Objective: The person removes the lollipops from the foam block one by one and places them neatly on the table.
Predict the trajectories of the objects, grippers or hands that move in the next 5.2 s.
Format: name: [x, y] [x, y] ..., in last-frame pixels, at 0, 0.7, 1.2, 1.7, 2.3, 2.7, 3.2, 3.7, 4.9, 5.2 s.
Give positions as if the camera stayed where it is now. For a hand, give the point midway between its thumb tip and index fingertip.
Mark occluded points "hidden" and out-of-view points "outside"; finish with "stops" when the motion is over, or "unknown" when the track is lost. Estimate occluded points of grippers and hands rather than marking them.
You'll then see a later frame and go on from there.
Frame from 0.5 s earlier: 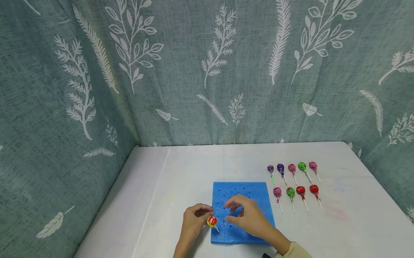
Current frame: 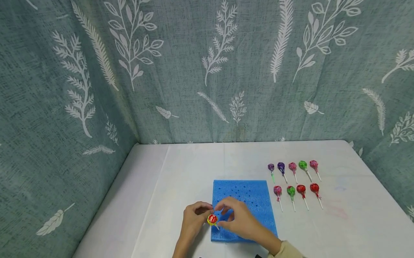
yellow and red lollipop: [213, 220] [212, 222] [215, 220] [218, 214] [228, 208] [237, 203] [250, 199] [268, 195] [308, 190] [316, 188]
right hand: [210, 216] [204, 222] [205, 219] [210, 212] [219, 205] [228, 201] [241, 196] [259, 192] [297, 186] [304, 184]

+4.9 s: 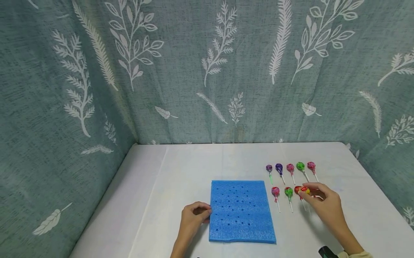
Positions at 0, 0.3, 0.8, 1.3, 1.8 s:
yellow and red lollipop: [305, 191] [314, 189] [320, 186] [323, 182] [324, 184]
right hand: [295, 186] [302, 185] [309, 182] [312, 179] [313, 182]

